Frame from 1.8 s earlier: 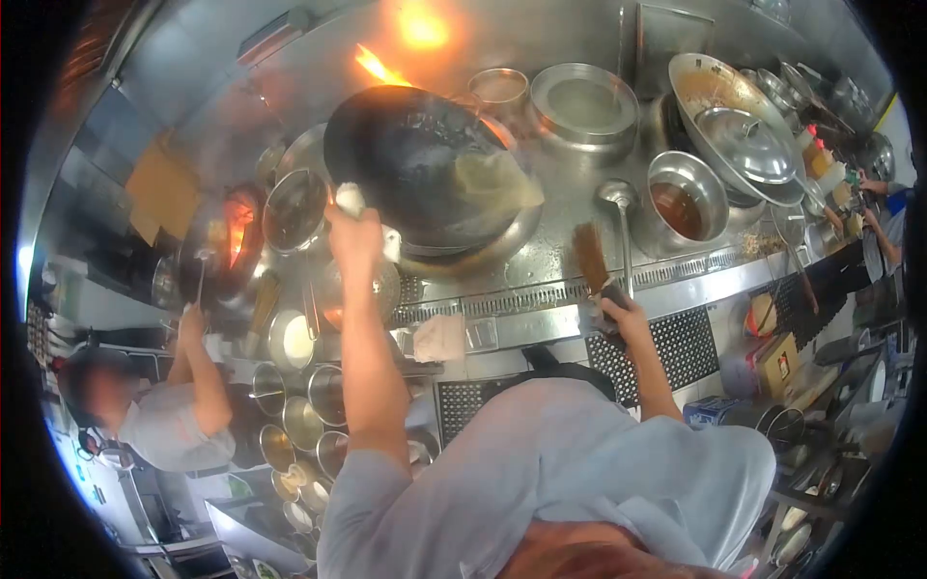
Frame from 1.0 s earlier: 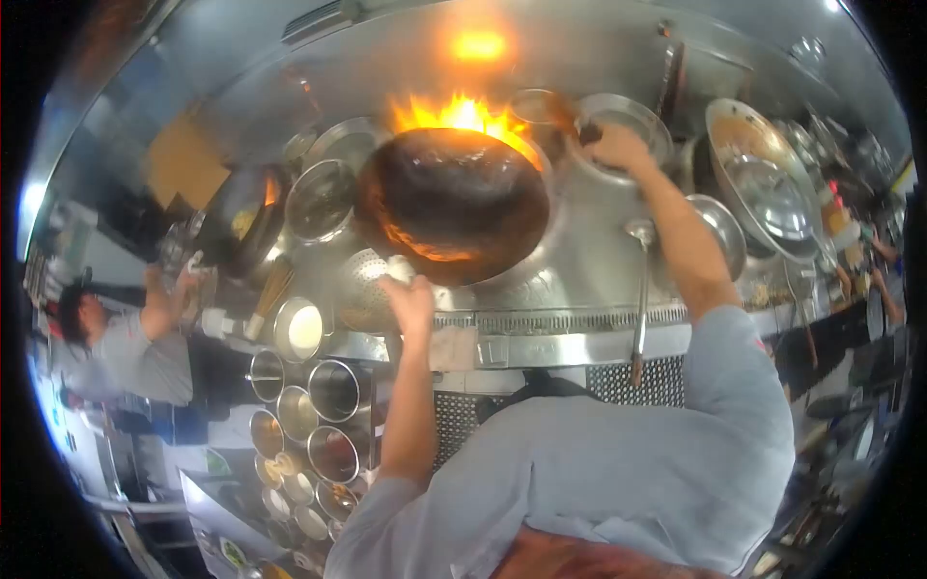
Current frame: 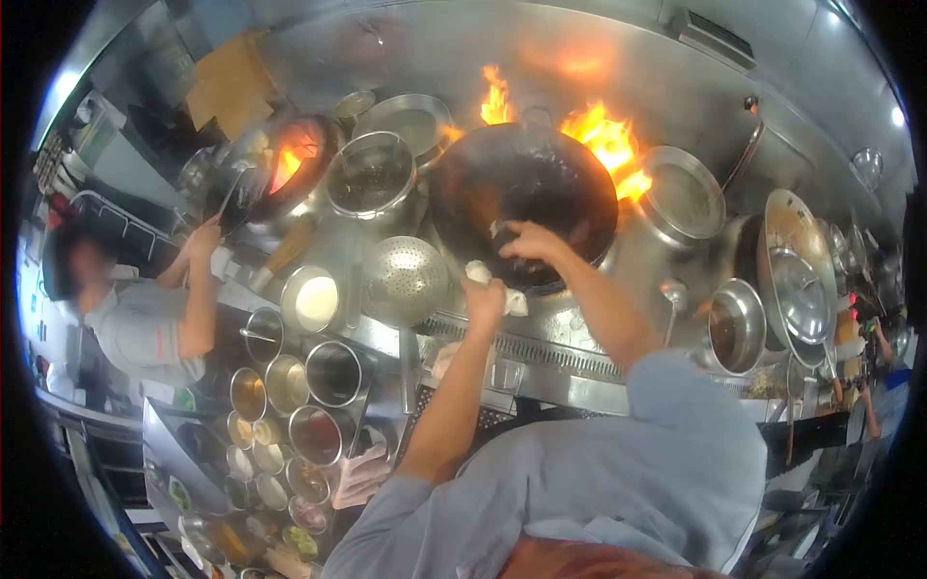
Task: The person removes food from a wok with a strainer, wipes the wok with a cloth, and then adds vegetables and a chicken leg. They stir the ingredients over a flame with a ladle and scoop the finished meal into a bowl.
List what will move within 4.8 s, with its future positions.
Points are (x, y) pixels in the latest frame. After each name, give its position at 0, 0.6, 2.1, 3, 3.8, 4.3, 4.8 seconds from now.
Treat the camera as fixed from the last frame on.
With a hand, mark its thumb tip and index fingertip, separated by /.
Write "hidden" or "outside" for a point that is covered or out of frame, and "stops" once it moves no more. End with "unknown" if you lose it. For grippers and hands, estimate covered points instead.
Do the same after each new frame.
bamboo wok brush: (495, 232) (525, 261) (605, 357) stops
long steel ladle: (672, 311) (672, 311) (666, 345) (773, 385) (580, 298) (552, 279) (550, 303)
white cloth: (492, 285) (496, 288) (439, 496) hidden outside outside outside
left hand: (497, 280)/(475, 273) (496, 281)/(491, 276) (445, 472)/(441, 461) unknown
right hand: (506, 255)/(506, 227) (564, 285)/(548, 252) (644, 395)/(660, 386) (770, 437)/(764, 427) (595, 357)/(591, 338) (563, 326)/(566, 327) (537, 354)/(553, 365)

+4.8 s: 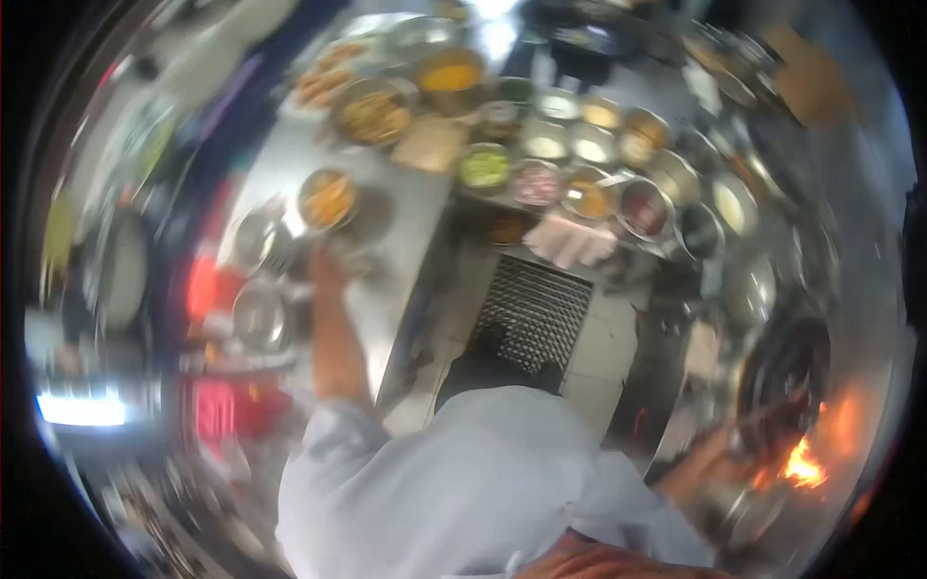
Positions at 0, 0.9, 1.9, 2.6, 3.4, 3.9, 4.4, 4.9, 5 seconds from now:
long steel ladle: (760, 420) (659, 261) (668, 268) (774, 384) (764, 444) (757, 443) (757, 443) (766, 458) (775, 449)
white cloth: (355, 268) (351, 254) (471, 220) (665, 289) (687, 330) (675, 382) (730, 378) (801, 350) (800, 354)
small steel bowl: (327, 200) (360, 191) (520, 176) (730, 269) (748, 368) (726, 359) (784, 364) (821, 378) (817, 386)
chopped vegetables: (327, 200) (363, 192) (520, 176) (738, 278) (758, 382) (737, 375) (795, 387) (832, 389) (828, 395)
left hand: (331, 246)/(331, 239) (339, 222)/(343, 222) (484, 186)/(483, 181) (705, 264)/(699, 250) (731, 353)/(727, 346) (705, 363)/(706, 356) (763, 356)/(757, 349) (815, 370)/(816, 343) (812, 372)/(816, 356)
right hand: (730, 417)/(719, 430) (652, 329)/(661, 315) (676, 321)/(667, 307) (763, 474)/(771, 444) (737, 485)/(745, 483) (775, 544)/(774, 541) (787, 518)/(788, 516) (741, 465)/(742, 461) (751, 460)/(750, 460)

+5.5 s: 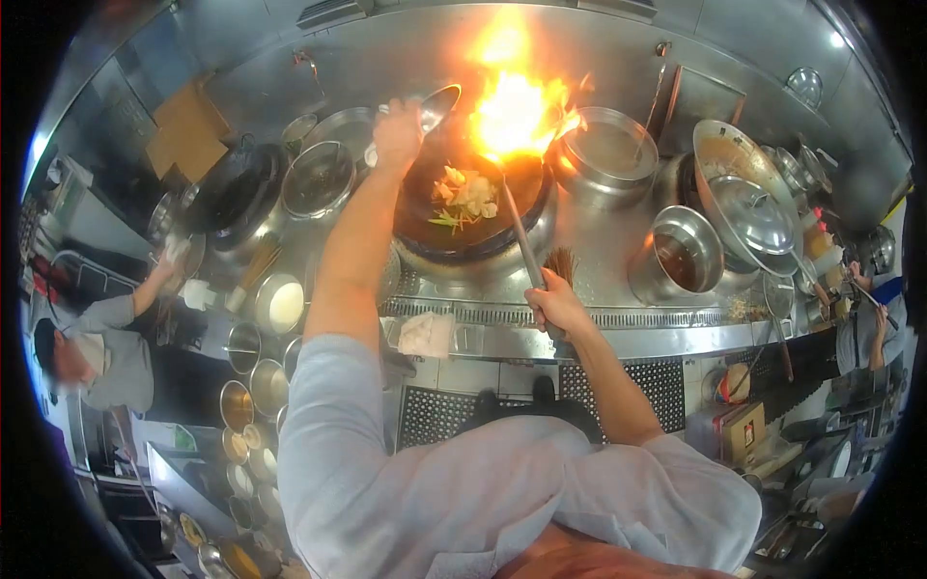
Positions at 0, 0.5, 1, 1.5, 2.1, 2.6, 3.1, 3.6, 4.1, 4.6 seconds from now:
black wok: (471, 188) (471, 188) (471, 188) (471, 188) (471, 188) (457, 176) (458, 212) (457, 193) (455, 181) (457, 184)
long steel ladle: (521, 239) (535, 236) (523, 265) (501, 318) (513, 239) (541, 258) (506, 222) (504, 234) (560, 265) (611, 284)
white cloth: (377, 145) (424, 259) (411, 532) outside (429, 458) (444, 250) (464, 307) (461, 280) (455, 257) (434, 473)
small steel bowl: (432, 110) (403, 192) (341, 506) outside stops
left hand: (416, 118)/(411, 112) (396, 230)/(393, 229) (375, 537)/(370, 533) outside (391, 457)/(418, 435) (439, 234)/(442, 234) (458, 295)/(450, 285) (456, 273)/(451, 263) (446, 244)/(448, 246) (452, 459)/(449, 454)
right hand: (528, 294)/(526, 279) (530, 255)/(527, 251) (535, 317)/(534, 310) (508, 366)/(506, 346) (531, 290)/(525, 277) (584, 324)/(574, 304) (536, 276)/(536, 261) (542, 296)/(538, 283) (555, 335)/(570, 308) (527, 392)/(520, 383)

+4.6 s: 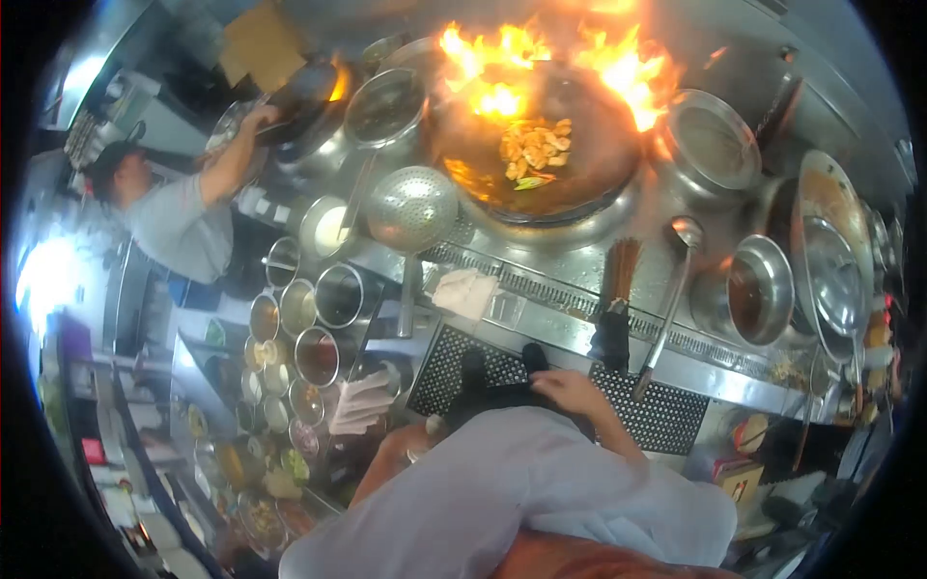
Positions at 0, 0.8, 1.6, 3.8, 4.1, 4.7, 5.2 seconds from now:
white cloth: (427, 434) (434, 510) (468, 529) (333, 523) (337, 531) (374, 493) (357, 510)
small steel bowl: hidden (298, 518) (298, 518) (300, 518) (306, 518) (345, 447) (329, 481)
chicken leg: hidden (301, 519) (301, 519) (300, 518) (307, 520) (341, 439) (327, 498)
left hand: (448, 427)/(449, 419) (430, 501)/(433, 500) (453, 523)/(473, 522) (316, 531)/(315, 527) (318, 535)/(317, 523) (354, 484)/(351, 476) (343, 505)/(340, 501)
right hand: (542, 390)/(540, 375) (330, 435)/(332, 429) (298, 465)/(296, 467) (362, 290)/(389, 284) (554, 174)/(562, 166) (339, 486)/(331, 482) (312, 502)/(307, 501)

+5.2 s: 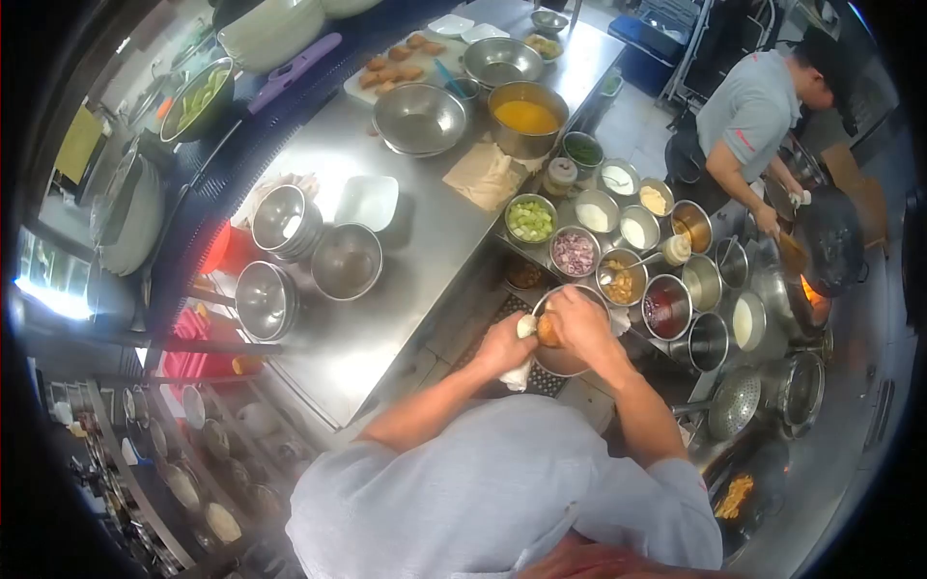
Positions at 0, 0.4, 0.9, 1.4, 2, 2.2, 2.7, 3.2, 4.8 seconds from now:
white cloth: (521, 355) (480, 318) (564, 292) (775, 394) (778, 404) (783, 402) (781, 403) (778, 398) (709, 504)
small steel bowl: (569, 330) (517, 266) (439, 190) stops
chicken leg: (552, 329) (589, 258) (775, 326) (836, 427) (809, 402) (800, 397) (790, 386) hidden hidden
wire mesh strainer: (804, 388) (804, 388) (804, 388) (804, 388) (833, 347) (832, 348) (830, 346) (826, 354) (802, 389)
left hand: (532, 340)/(527, 325) (483, 283)/(477, 279) (569, 273)/(578, 275) (787, 390)/(782, 399) (786, 410)/(790, 395) (786, 411)/(789, 393) (783, 411)/(789, 395) (784, 406)/(787, 397) (719, 503)/(716, 506)
right hand: (557, 315)/(557, 305) (632, 260)/(639, 247) (814, 336)/(822, 331) (859, 426)/(864, 424) (829, 404)/(831, 404) (819, 396)/(822, 396) (802, 387)/(804, 383) (823, 493)/(828, 487) outside

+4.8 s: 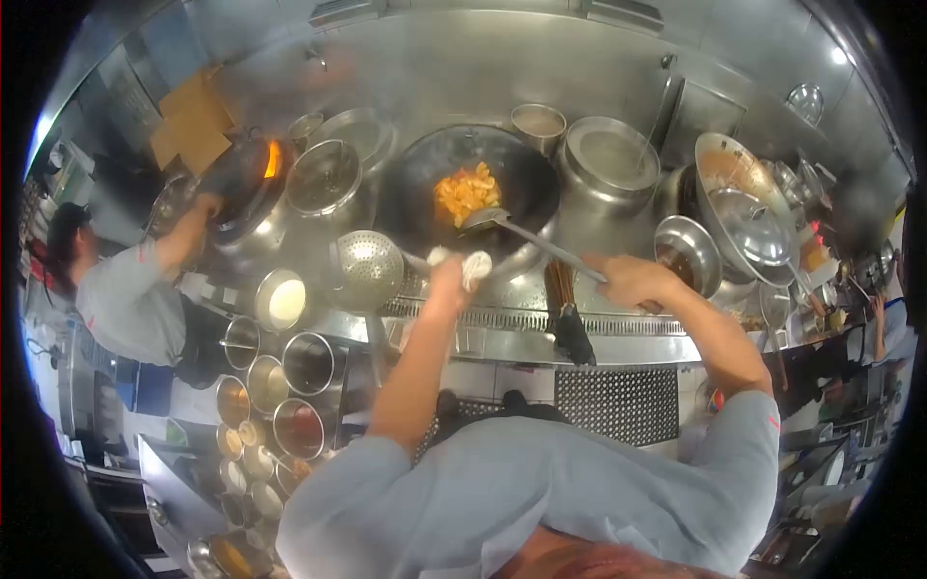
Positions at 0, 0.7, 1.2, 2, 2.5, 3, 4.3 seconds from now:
long steel ladle: (539, 243) (499, 239) (491, 233) (573, 188) (561, 108) (383, 319) (298, 337)
white cloth: (466, 265) (456, 258) (446, 259) (384, 284) (351, 386) (274, 341) (277, 344)
chopped vegetables: (466, 194) (451, 206) (456, 196) stops
left hand: (460, 252)/(467, 250) (450, 254)/(452, 253) (442, 253)/(447, 253) (382, 268)/(386, 269) (324, 374)/(342, 360) (266, 330)/(270, 326) (267, 334)/(272, 332)
right hand: (603, 285)/(587, 250) (556, 280)/(545, 256) (539, 286)/(533, 259) (568, 171)/(573, 159) (567, 160)/(564, 141) (441, 382)/(436, 356) (333, 372)/(329, 363)

